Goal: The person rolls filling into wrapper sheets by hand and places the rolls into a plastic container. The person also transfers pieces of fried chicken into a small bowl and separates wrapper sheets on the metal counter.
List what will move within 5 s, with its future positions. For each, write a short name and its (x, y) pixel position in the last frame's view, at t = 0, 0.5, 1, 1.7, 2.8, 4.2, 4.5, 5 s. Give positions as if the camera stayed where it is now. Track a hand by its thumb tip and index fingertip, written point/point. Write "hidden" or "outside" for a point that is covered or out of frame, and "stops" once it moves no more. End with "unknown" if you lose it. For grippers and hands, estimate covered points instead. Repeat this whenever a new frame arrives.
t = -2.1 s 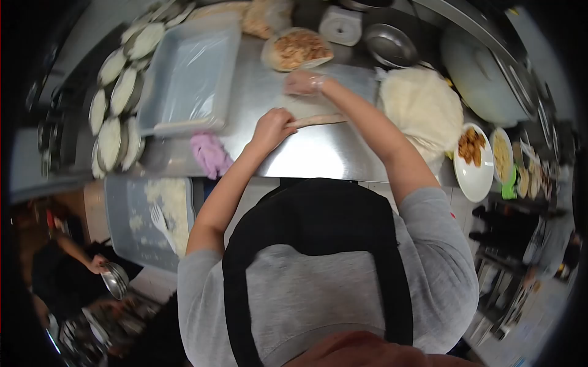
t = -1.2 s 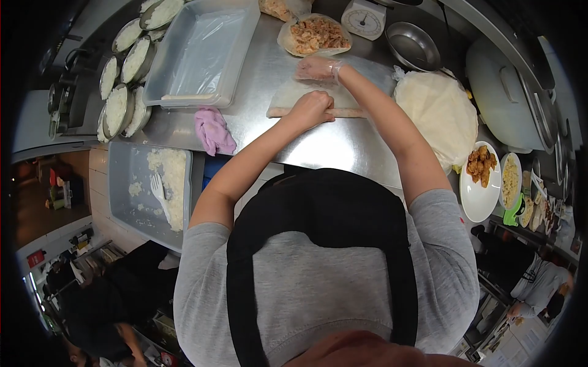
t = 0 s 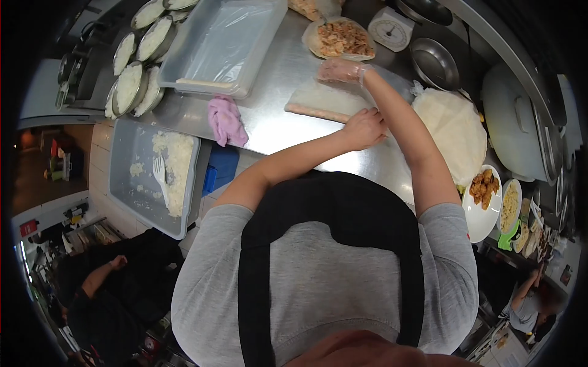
long spring roll in thin wrapper: (337, 117) (338, 117) (333, 116) (334, 117) (334, 117) (335, 102) (333, 100) (333, 94)
left hand: (383, 140)/(385, 127) (304, 121)/(301, 109) (319, 123)/(316, 111) (339, 127)/(336, 114) (336, 126)/(332, 114) (340, 116)/(348, 93) (326, 109)/(342, 96) (328, 104)/(343, 93)
right hand: (321, 78)/(323, 80) (318, 74)/(327, 79) (319, 75)/(327, 79) (318, 78)/(321, 78) (350, 126)/(356, 117) (356, 111)/(355, 103) (356, 102)/(356, 98) (356, 96)/(356, 90)

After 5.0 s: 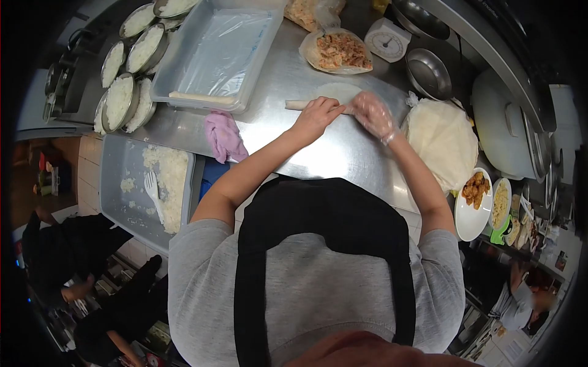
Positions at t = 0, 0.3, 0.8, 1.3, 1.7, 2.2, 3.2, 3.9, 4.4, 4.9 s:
long spring roll in thin wrapper: (333, 107) (334, 105) (335, 102) (329, 131) (334, 131) (334, 132) (334, 133) (338, 135) (335, 131) (331, 133)
left hand: (327, 118)/(343, 106) (330, 109)/(342, 102) (330, 107)/(340, 98) (335, 152)/(344, 130) (339, 156)/(342, 130) (336, 162)/(338, 133) (335, 163)/(335, 135) (331, 161)/(335, 134) (333, 165)/(337, 135) (331, 166)/(328, 134)
right hand: (354, 109)/(354, 103) (355, 113)/(353, 107) (355, 104)/(353, 99) (350, 135)/(350, 130) (420, 69)/(427, 68) (420, 69)/(422, 74) (406, 75)/(417, 79) (420, 67)/(429, 69) (422, 67)/(423, 67) (341, 109)/(353, 107)

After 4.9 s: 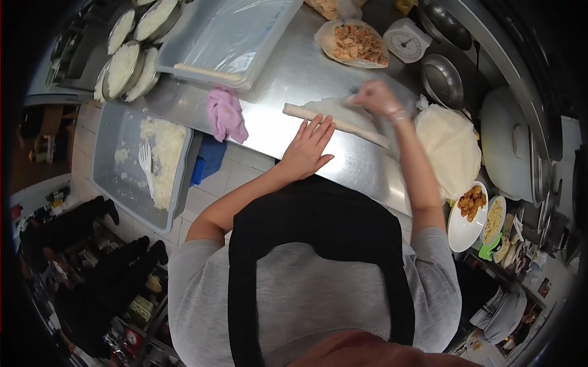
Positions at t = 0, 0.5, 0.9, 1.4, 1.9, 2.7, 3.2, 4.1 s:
long spring roll in thin wrapper: (337, 124) (331, 123) (333, 123) (339, 124) (338, 125) (339, 127) (343, 108) (343, 96)
left hand: (332, 157)/(333, 125) (332, 157)/(332, 125) (332, 156)/(333, 125) (333, 154)/(332, 124) (332, 155)/(334, 124) (335, 158)/(341, 129) (339, 120)/(350, 107) (340, 97)/(350, 89)
right hand: (350, 101)/(363, 101) (309, 104)/(325, 100) (332, 99)/(349, 96) (438, 74)/(445, 75) (373, 112)/(387, 110) (375, 129)/(388, 123) (369, 114)/(368, 110) (364, 104)/(361, 99)

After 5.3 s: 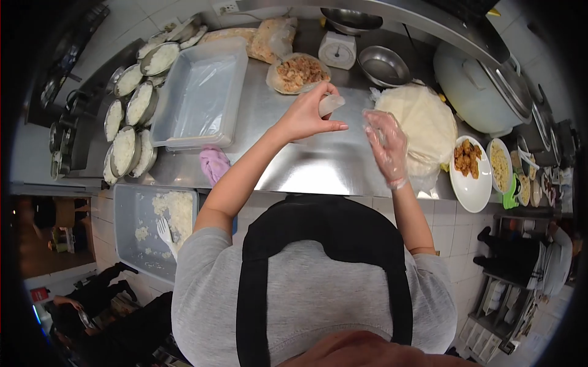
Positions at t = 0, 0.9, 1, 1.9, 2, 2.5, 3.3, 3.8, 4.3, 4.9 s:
long spring roll in thin wrapper: (329, 105) (317, 126) (313, 131) (321, 88) (322, 92) (310, 120) (309, 109) (319, 101) (318, 112) (318, 129)
left hand: (345, 124)/(334, 104) (348, 114)/(345, 110) (351, 114)/(350, 111) (345, 91)/(335, 94) (343, 95)/(337, 95) (348, 106)/(348, 103) (341, 89)/(324, 93) (346, 101)/(343, 101) (347, 112)/(344, 100) (321, 153)/(332, 147)
right hand: (366, 130)/(366, 115) (333, 120)/(333, 103) (324, 118)/(328, 99) (334, 114)/(329, 90) (329, 113)/(327, 91) (334, 105)/(325, 91) (343, 102)/(335, 79) (318, 108)/(322, 90) (338, 86)/(325, 78) (338, 98)/(330, 92)

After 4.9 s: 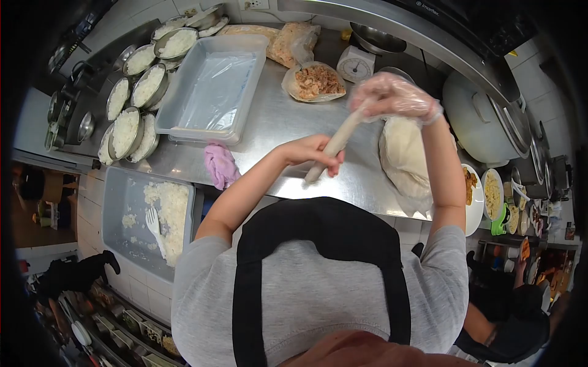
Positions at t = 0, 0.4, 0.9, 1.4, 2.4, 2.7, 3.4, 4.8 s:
long spring roll in thin wrapper: (337, 142) (331, 103) (330, 124) (328, 123) (329, 130) (335, 103) (300, 126) (227, 61)
left hand: (335, 166)/(344, 161) (354, 105)/(351, 102) (356, 113)/(357, 108) (361, 109)/(356, 112) (355, 98)/(341, 105) (355, 111)/(349, 109) (335, 116)/(337, 109) (146, 181)/(149, 176)
right hand: (364, 116)/(356, 109) (358, 115)/(355, 97) (336, 116)/(337, 100) (340, 113)/(342, 103) (337, 125)/(327, 120) (344, 126)/(343, 103) (307, 133)/(313, 114) (233, 54)/(228, 53)

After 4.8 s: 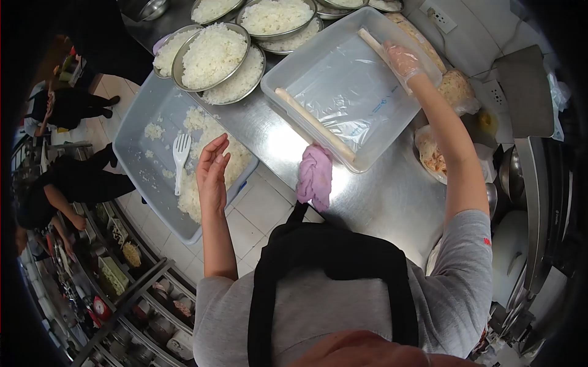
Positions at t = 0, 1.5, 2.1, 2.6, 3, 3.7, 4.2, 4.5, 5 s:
pink cloth: (315, 176) (317, 169) (309, 165) (309, 165) hidden hidden hidden hidden hidden
left hand: (220, 152)/(222, 137) (307, 173)/(305, 169) (369, 220)/(373, 199) (406, 269)/(417, 262) (393, 317)/(392, 316) (400, 299)/(398, 296) (396, 294)/(395, 290) (400, 304)/(400, 298) (399, 305)/(399, 300)
right hand: (392, 54)/(387, 46) (463, 215)/(462, 205) (468, 284)/(472, 273) (432, 333)/(439, 330) (395, 353)/(399, 353) (397, 334)/(397, 336) (400, 329)/(396, 332) (406, 322)/(405, 325) (403, 317)/(406, 318)

